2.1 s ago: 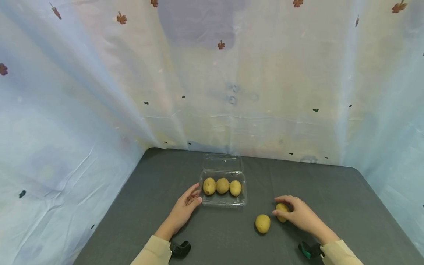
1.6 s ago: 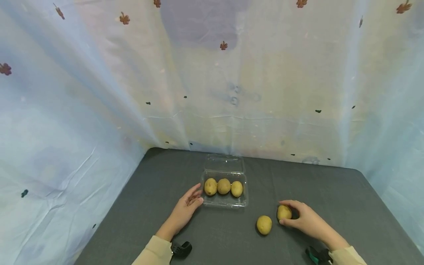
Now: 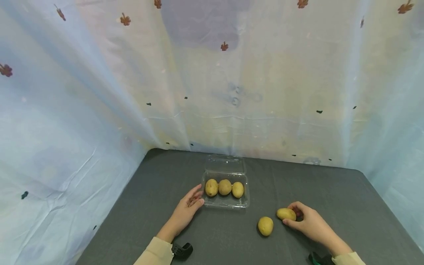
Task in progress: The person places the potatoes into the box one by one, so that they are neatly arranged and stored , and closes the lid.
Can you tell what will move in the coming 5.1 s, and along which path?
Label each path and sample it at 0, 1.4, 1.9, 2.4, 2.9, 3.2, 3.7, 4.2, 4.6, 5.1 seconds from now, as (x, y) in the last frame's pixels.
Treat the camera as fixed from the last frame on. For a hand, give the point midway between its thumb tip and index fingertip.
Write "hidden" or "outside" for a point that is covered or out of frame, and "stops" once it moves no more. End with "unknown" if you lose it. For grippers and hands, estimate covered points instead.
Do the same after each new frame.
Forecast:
yellow potato: (286, 214) (263, 194) (249, 193) (240, 194) (227, 195) (224, 195) (223, 195) (220, 199) stops
right hand: (283, 216) (259, 197) (245, 196) (237, 197) (223, 196) (220, 197) (219, 198) stops

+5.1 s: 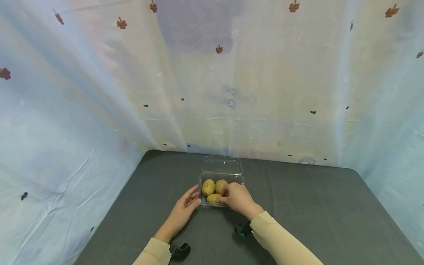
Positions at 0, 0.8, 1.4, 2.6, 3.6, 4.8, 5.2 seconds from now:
right hand: (215, 200) (209, 200) (219, 192) (240, 197) (258, 217) (261, 224) (261, 225)

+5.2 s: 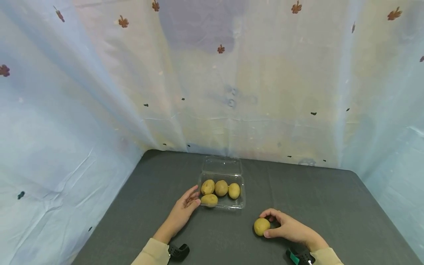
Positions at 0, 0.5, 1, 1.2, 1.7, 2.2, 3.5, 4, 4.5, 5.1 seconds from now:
yellow potato: (262, 227) (262, 227) (262, 228) (264, 225) (272, 208) (266, 195) (232, 195) (228, 197) stops
right hand: (261, 226) (261, 227) (260, 231) (261, 226) (268, 210) (262, 195) (227, 196) (223, 197) stops

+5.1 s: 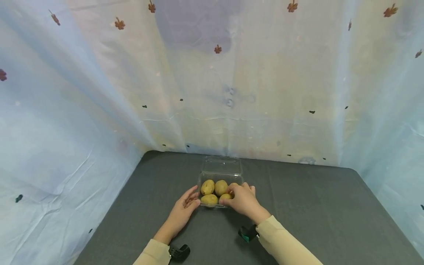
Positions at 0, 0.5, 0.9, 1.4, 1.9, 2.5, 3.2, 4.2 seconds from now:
left hand: (194, 194) (195, 194) (195, 194) (195, 194) (195, 193) (194, 193) (196, 182) (198, 176)
right hand: (220, 199) (225, 201) (226, 201) (226, 198) (242, 176) stops

